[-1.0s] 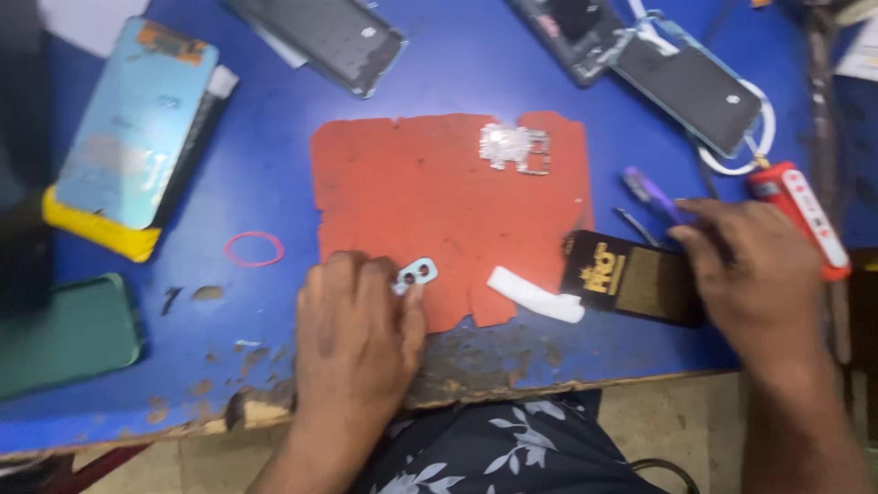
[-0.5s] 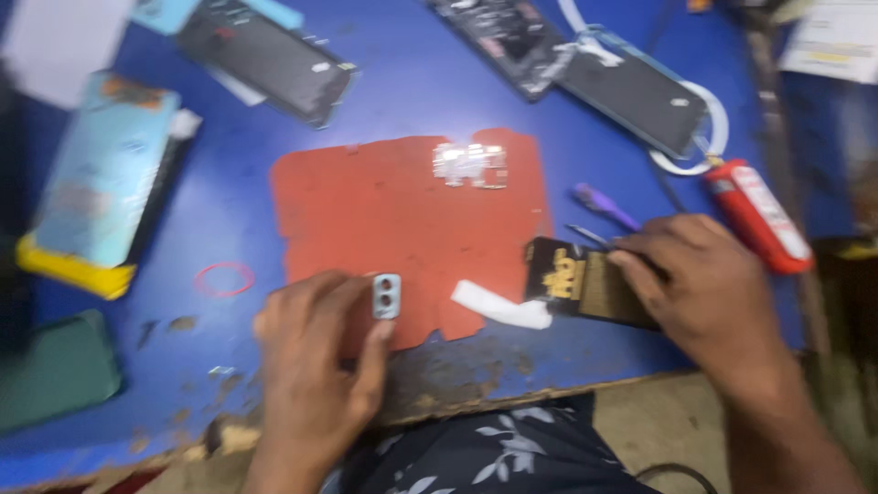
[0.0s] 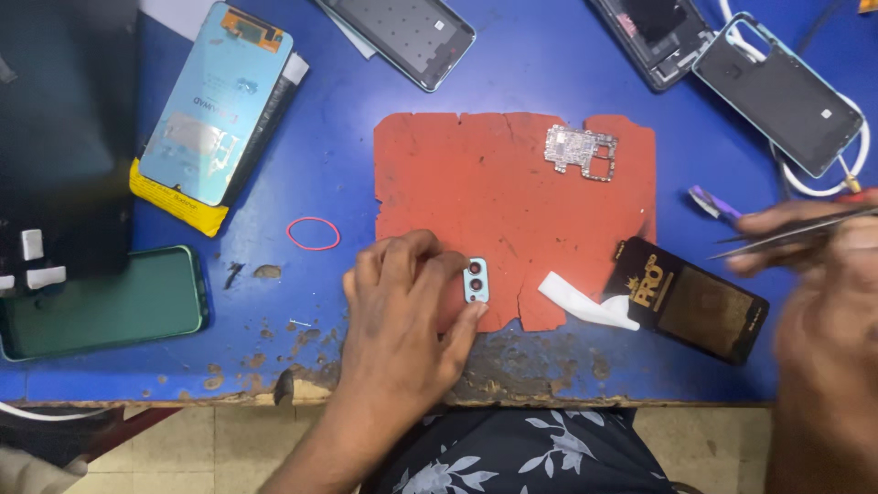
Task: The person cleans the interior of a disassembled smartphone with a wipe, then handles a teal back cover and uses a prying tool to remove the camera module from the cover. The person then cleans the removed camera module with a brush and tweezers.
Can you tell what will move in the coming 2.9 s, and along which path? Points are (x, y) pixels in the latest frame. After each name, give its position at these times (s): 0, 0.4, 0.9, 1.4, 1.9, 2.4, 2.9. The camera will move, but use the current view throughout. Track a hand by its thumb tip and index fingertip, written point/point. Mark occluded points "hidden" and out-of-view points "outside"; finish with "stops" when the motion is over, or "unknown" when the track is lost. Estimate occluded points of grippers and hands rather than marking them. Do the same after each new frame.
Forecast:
metal tweezers: (803, 232) (591, 300) (573, 317) (577, 312) (567, 303) (578, 307) (724, 303)
left hand: (476, 312)/(464, 258) (469, 315)/(464, 255) (465, 314)/(465, 259) (464, 313)/(464, 261) (466, 313)/(463, 259) (464, 312)/(463, 259) (387, 294)/(410, 275)
right hand: (786, 216)/(740, 206) (553, 307)/(560, 291) (523, 318)/(547, 292) (528, 308)/(548, 285) (523, 306)/(534, 281) (530, 309)/(552, 285) (656, 291)/(685, 286)

